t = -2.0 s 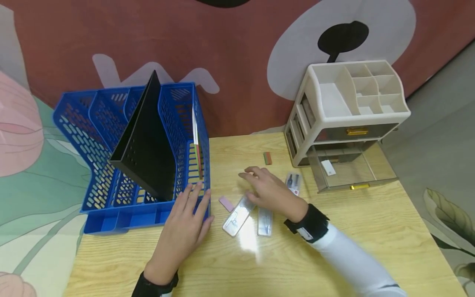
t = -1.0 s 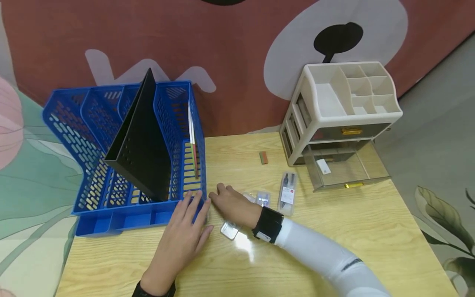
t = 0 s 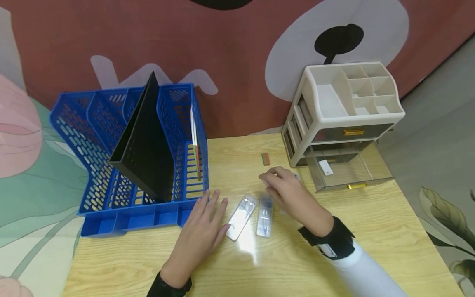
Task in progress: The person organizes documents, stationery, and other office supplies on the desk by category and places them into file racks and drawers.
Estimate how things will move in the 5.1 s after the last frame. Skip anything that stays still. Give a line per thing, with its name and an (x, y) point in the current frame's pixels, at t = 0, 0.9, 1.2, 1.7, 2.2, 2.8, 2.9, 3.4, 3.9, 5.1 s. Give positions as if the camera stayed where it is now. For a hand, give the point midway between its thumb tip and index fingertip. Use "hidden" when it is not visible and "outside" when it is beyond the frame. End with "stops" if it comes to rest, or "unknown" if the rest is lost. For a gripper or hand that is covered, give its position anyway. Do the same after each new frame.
pink eraser: hidden (336, 166) (344, 160) (342, 159) (342, 162) stops
left hand: (229, 214) (247, 204) (250, 200) (246, 195) stops
right hand: (265, 184) (332, 164) (341, 161) (341, 160) (343, 161) (315, 161) (307, 160) (278, 162) (265, 161) (265, 168)

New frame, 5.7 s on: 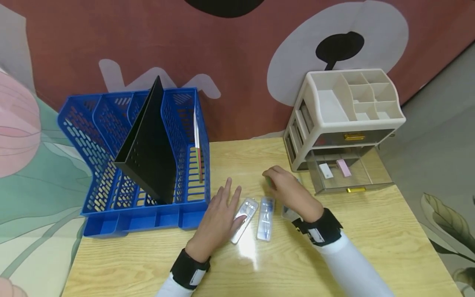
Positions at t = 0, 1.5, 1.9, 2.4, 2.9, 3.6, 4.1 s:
right hand: (269, 181) (354, 163) (354, 164) (358, 160) (366, 177) (367, 192) (365, 190)

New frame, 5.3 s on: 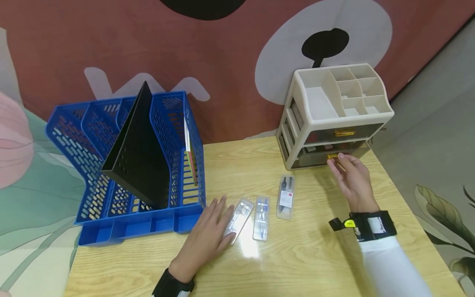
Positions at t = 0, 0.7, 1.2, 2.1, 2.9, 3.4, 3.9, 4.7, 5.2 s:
translucent bottom drawer with gold handle: hidden (319, 161) (319, 161) (321, 161) (324, 168) (328, 173) stops
left hand: (235, 221) (234, 221) (235, 220) (247, 208) (253, 203) (250, 201) (246, 201) unknown
right hand: (342, 155) (340, 148) (339, 159) (326, 159) (334, 176) (340, 186) (344, 193) (309, 202) (284, 197)

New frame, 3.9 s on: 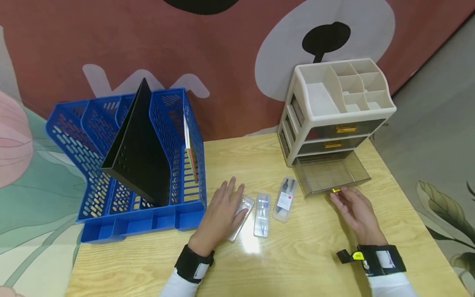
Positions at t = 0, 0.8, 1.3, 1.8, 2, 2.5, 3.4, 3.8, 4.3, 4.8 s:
clear plastic compass case: (244, 212) (244, 212) (244, 212) (244, 212) (240, 207) (237, 199) (252, 188) (256, 194) (264, 190) (295, 177)
right hand: (345, 190) (310, 199) (285, 194) (270, 192) (264, 193) (257, 195) (266, 187) (266, 192) (273, 191) (305, 182)

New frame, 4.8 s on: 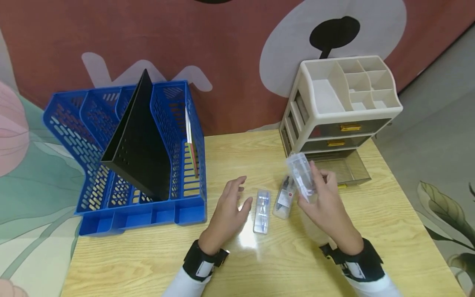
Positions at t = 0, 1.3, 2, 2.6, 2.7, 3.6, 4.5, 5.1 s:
clear plastic compass case: (302, 177) (329, 168) (318, 165) (312, 168) (311, 168) stops
left hand: (252, 188) (233, 207) (241, 219) (240, 219) (240, 219) (238, 218) (237, 216) (235, 201)
right hand: (308, 180) (334, 171) (323, 167) (313, 168) (311, 167) (312, 166) (314, 169) (279, 185)

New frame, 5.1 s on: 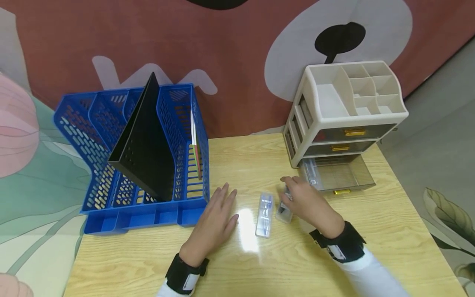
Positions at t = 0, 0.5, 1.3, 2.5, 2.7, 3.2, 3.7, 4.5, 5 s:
clear plastic compass case: (264, 215) (263, 217) (253, 203) (296, 182) (312, 179) (339, 172) (331, 166) (325, 173) (326, 173)
left hand: (238, 204) (240, 203) (236, 201) (252, 202) (255, 204) (260, 209) (260, 212) (256, 215) (248, 211)
right hand: (282, 188) (261, 205) (258, 202) (299, 188) (316, 187) (342, 177) (334, 170) (324, 167) (326, 167)

